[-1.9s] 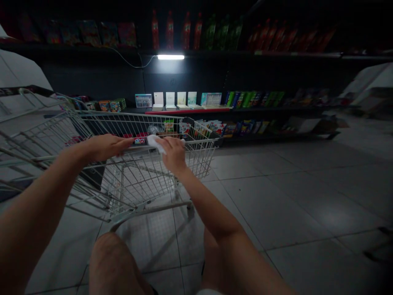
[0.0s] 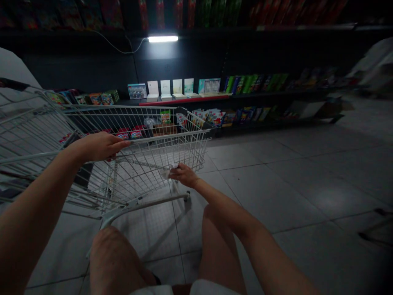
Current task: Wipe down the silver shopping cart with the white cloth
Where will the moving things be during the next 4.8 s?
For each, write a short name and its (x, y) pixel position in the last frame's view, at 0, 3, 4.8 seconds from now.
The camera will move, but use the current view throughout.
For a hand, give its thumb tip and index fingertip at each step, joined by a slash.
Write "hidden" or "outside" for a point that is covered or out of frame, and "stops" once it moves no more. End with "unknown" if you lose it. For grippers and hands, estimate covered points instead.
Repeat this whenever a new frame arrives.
silver wire shopping cart: (107, 156) (108, 160) (66, 166)
white cloth: (168, 174) (162, 162) (159, 170)
left hand: (131, 145)/(122, 155) (128, 147)/(124, 152) (105, 172)/(106, 162)
right hand: (173, 174)/(170, 178) (163, 174)/(160, 165) (162, 158)/(151, 167)

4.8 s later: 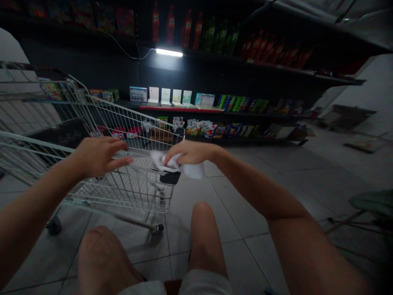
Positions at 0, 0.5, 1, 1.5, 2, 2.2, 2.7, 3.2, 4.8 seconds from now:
silver wire shopping cart: (95, 152) (94, 148) (102, 144) (112, 142) (120, 141) (124, 140) (129, 139) stops
white cloth: (175, 164) (159, 179) (164, 169) (160, 163) (158, 197) (167, 171) (169, 178) (180, 156) (186, 136)
left hand: (131, 160)/(124, 153) (135, 186)/(117, 172) (137, 182)/(121, 168) (139, 165)/(123, 164) (161, 155)/(151, 168) (170, 168)/(158, 174) (166, 168)/(156, 173) (167, 167)/(157, 170) (157, 181)/(150, 181)
right hand: (179, 154)/(167, 161) (146, 184)/(146, 187) (152, 164)/(147, 169) (169, 173)/(156, 167) (165, 201)/(159, 195) (163, 187)/(162, 172) (166, 191)/(168, 177) (179, 161)/(180, 151) (185, 128)/(184, 133)

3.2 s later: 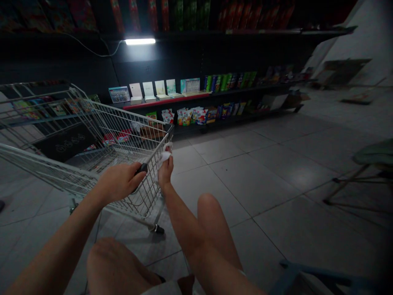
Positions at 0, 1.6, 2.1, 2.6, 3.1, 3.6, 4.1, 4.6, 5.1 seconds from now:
silver wire shopping cart: (97, 152) (96, 151) (92, 156) (87, 163) (85, 157) (88, 158) (89, 156) stops
white cloth: (166, 153) (166, 131) (167, 149) (166, 138) (153, 165) (158, 168) (165, 178) (163, 181) (150, 202)
left hand: (145, 172)/(138, 176) (135, 190)/(131, 191) unknown
right hand: (165, 159)/(165, 148) (162, 123)/(164, 128) (151, 145)/(162, 149) (178, 126)/(170, 135) (159, 162)/(157, 162) (159, 166)/(159, 169) (167, 178)/(165, 178) (166, 181)/(166, 181) (156, 195)/(150, 192)

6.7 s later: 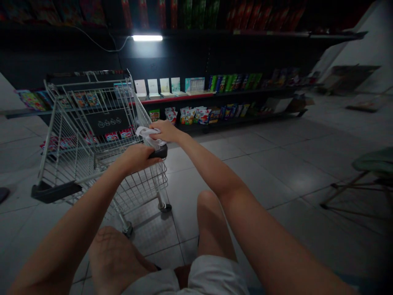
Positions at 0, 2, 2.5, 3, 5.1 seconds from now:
white cloth: (148, 136) (175, 103) (187, 109) (164, 133) (153, 159)
right hand: (151, 137)/(150, 134) (173, 103)/(174, 103) (184, 113)/(186, 111) (159, 143)/(159, 137) (153, 163)/(149, 154)

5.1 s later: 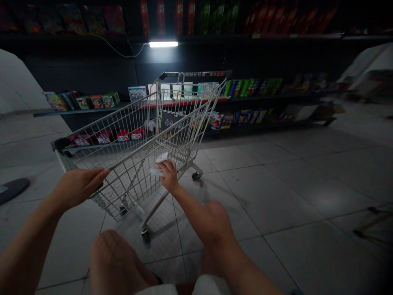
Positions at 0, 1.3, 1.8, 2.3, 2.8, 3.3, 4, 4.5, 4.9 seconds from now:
white cloth: (160, 164) (126, 212) (106, 207) (141, 207) (118, 157) (145, 150) (145, 185) (136, 201) (152, 194)
right hand: (160, 168)/(157, 158) (130, 213)/(123, 217) (101, 223)/(97, 223) (139, 189)/(137, 208) (131, 165)/(114, 162) (151, 147)/(139, 142) (147, 187)/(142, 188) (137, 203)/(135, 204) (156, 194)/(155, 196)

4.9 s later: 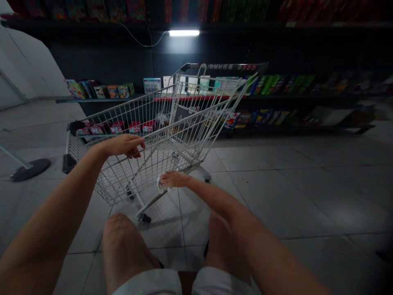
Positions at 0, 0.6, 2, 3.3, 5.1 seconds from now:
silver wire shopping cart: (157, 138) (155, 138) (134, 143) (138, 141) (121, 149)
white cloth: (161, 184) (169, 165) hidden (196, 143) (166, 185)
left hand: (144, 140)/(144, 149) (147, 140)/(145, 149) (146, 137)/(143, 148) (141, 130)/(136, 147) (171, 124)/(164, 130)
right hand: (165, 184)/(164, 186) (168, 172)/(163, 170) unknown

